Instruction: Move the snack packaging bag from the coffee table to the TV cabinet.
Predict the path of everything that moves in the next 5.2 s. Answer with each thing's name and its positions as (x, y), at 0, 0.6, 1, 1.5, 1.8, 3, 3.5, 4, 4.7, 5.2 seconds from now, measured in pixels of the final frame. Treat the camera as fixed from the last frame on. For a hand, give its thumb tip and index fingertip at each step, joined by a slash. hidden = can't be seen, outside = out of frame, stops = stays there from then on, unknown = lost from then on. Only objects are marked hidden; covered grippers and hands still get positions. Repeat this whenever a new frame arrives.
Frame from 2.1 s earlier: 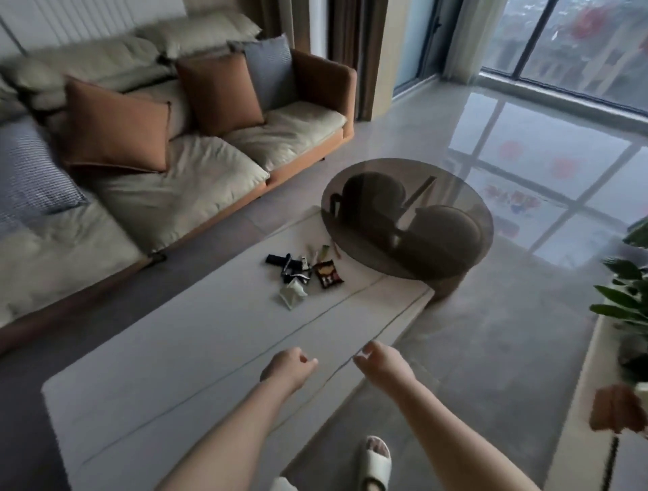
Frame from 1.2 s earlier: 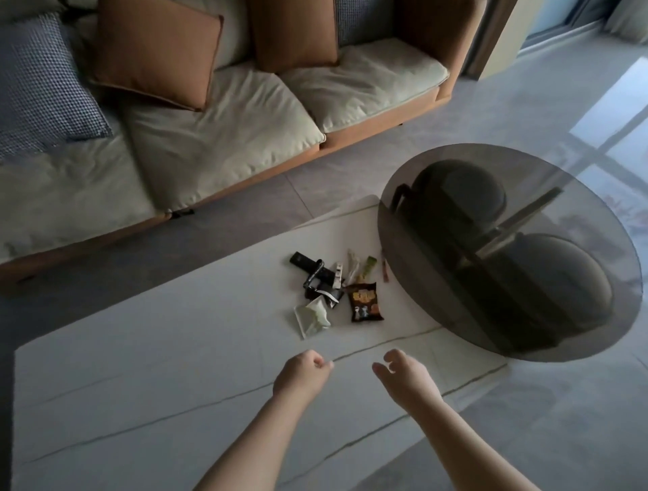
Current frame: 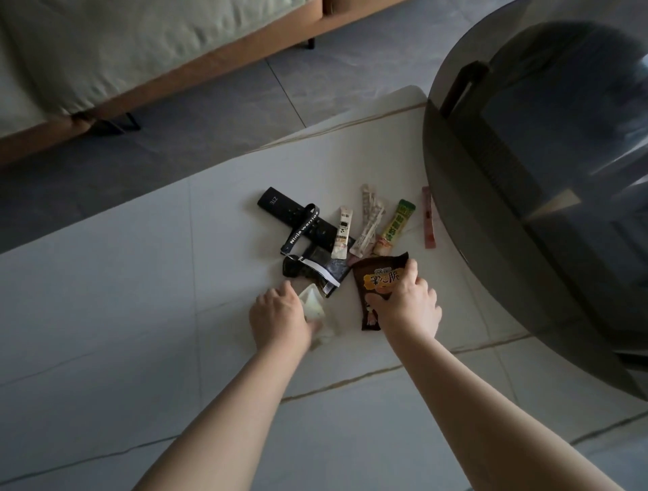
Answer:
brown snack bag: (380, 288) (375, 309) (409, 312) (422, 322) (424, 327) (516, 394) outside hidden hidden hidden
pale translucent packet: (313, 307) (324, 283) (366, 303) (387, 318) (388, 321) (447, 346) outside hidden hidden hidden
small black packet with white stripe: (324, 271) (324, 271) (332, 271) (342, 302) (345, 251) (432, 350) hidden hidden hidden hidden
short white sachet: (342, 233) (342, 233) (342, 233) (342, 233) (342, 233) (426, 303) hidden hidden hidden hidden
left hand: (319, 316)/(285, 283) (333, 287)/(327, 296) (315, 270)/(319, 251) (336, 304)/(330, 281) (349, 256)/(327, 257) (450, 367)/(410, 352) unknown
right hand: (371, 291)/(415, 255) (359, 296)/(372, 288) (393, 299)/(407, 289) (407, 312)/(418, 302) (412, 319)/(422, 305) (519, 379)/(530, 362) unknown

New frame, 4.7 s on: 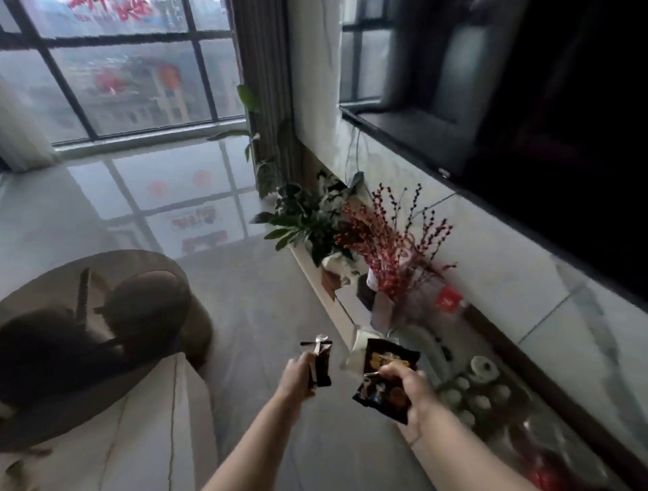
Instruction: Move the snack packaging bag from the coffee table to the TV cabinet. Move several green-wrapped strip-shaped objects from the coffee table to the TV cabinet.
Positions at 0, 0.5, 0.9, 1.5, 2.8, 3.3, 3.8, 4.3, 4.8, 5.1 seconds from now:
brown snack bag: (386, 379) (528, 443) outside outside outside outside outside hidden hidden hidden
pale translucent packet: (358, 350) (498, 395) outside outside outside outside outside hidden hidden hidden
small black packet with white stripe: (319, 363) (473, 386) (547, 456) outside outside outside hidden hidden hidden hidden
short white sachet: (318, 348) (482, 383) (565, 453) hidden hidden hidden hidden hidden hidden hidden
left hand: (313, 357)/(316, 364) (475, 386)/(469, 388) (544, 463)/(536, 457) outside outside outside outside outside outside outside
right hand: (377, 374)/(381, 370) (519, 425)/(530, 427) outside outside outside outside outside outside outside outside

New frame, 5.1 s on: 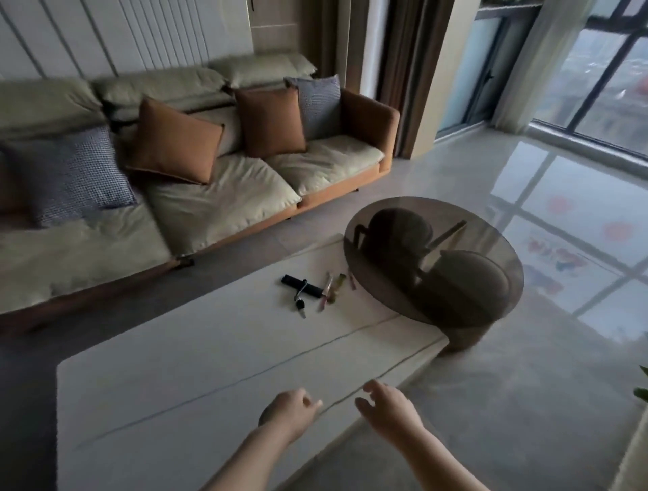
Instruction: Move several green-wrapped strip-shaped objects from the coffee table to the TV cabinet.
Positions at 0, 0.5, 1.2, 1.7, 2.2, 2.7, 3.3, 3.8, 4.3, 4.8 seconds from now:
green stick packet: (336, 289) (336, 289) (336, 289) (336, 289) (336, 289) (336, 289) (337, 287) (343, 292) (343, 294) (345, 300)
clear white stick packets: (328, 284) (328, 284) (328, 284) (328, 284) (325, 289) (326, 287) (325, 285) (326, 290) (324, 282) (325, 303)
pink stick packet: (351, 280) (351, 280) (351, 280) (351, 280) (346, 292) (345, 296) (339, 287) (344, 293) (344, 298) (352, 299)
pink stick packet: (323, 303) (323, 303) (323, 303) (323, 303) (323, 303) (323, 303) (323, 303) (331, 291) (327, 277) (329, 300)
left hand: (321, 398)/(309, 403) (330, 336)/(323, 342) (329, 297)/(324, 291) (326, 291)/(328, 278) (321, 306)/(322, 298) (320, 302)/(318, 295) (323, 291)/(318, 294) (327, 298)/(323, 298) (327, 285)/(320, 284) (330, 301)/(328, 306)
right hand: (356, 393)/(362, 383) (361, 331)/(367, 327) (339, 298)/(343, 292) (336, 295)/(341, 283) (337, 307)/(339, 298) (346, 301)/(347, 296) (335, 289)/(342, 289) (342, 294)/(346, 295) (343, 300)/(346, 297) (345, 303)/(346, 302)

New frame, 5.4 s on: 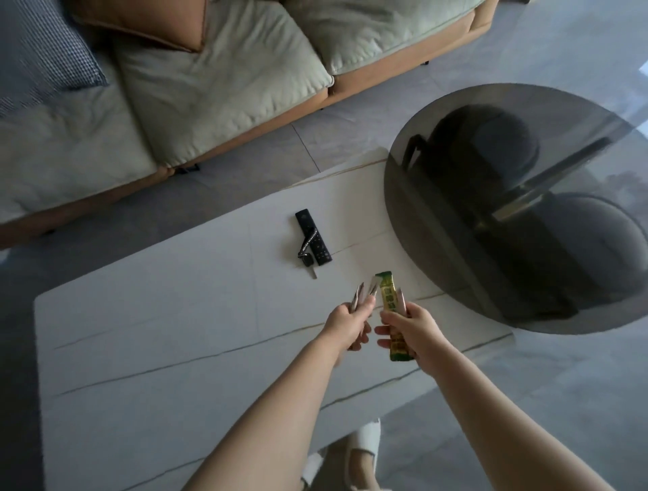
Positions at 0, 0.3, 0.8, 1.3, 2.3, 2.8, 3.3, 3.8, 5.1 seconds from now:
green stick packet: (393, 316) (413, 367) outside hidden hidden hidden hidden outside hidden
clear white stick packets: (369, 295) (380, 337) outside hidden hidden hidden hidden outside hidden
pink stick packet: (401, 303) (431, 355) outside hidden hidden hidden hidden outside hidden
pink stick packet: (357, 301) (366, 345) outside hidden hidden hidden hidden hidden hidden
left hand: (372, 294)/(369, 316) (386, 338)/(379, 351) outside unknown
right hand: (378, 311)/(382, 307) (396, 357)/(404, 350) outside unknown

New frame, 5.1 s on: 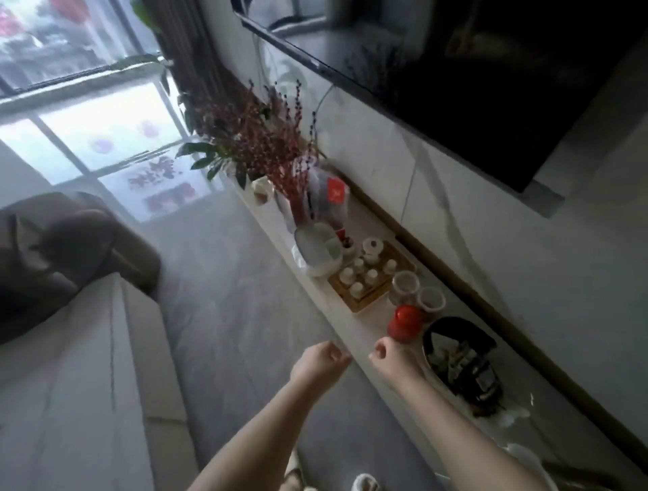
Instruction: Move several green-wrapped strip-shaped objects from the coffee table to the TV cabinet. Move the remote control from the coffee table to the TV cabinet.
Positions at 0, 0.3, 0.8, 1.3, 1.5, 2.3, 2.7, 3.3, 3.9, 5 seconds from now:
left hand: (352, 352)/(344, 359) (226, 358)/(222, 375) (40, 401)/(44, 415) outside outside/(10, 394) outside outside outside outside outside
right hand: (371, 351)/(374, 346) (258, 350)/(267, 345) (70, 370)/(86, 359) (6, 352)/(18, 347) (13, 347)/(24, 343) outside outside outside outside outside

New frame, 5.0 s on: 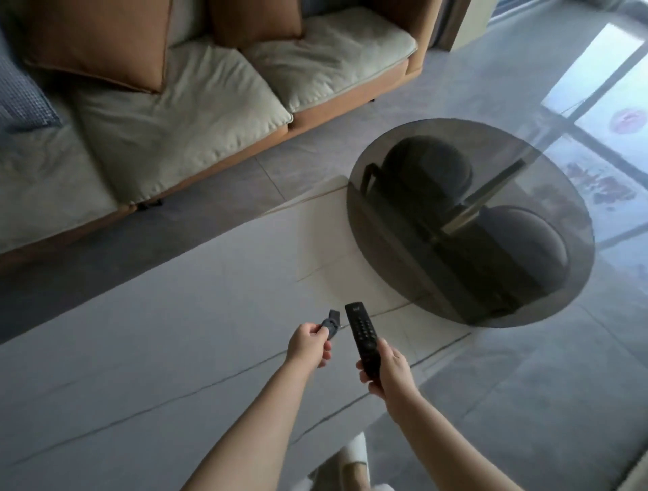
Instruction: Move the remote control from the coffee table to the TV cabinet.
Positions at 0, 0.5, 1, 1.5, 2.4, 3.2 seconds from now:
black remote control: (363, 339) (430, 488) outside hidden hidden outside
black key with strap: (330, 325) (403, 439) outside outside hidden outside
left hand: (324, 329)/(325, 330) (398, 427)/(404, 442) outside outside unknown
right hand: (378, 342)/(363, 352) outside outside unknown

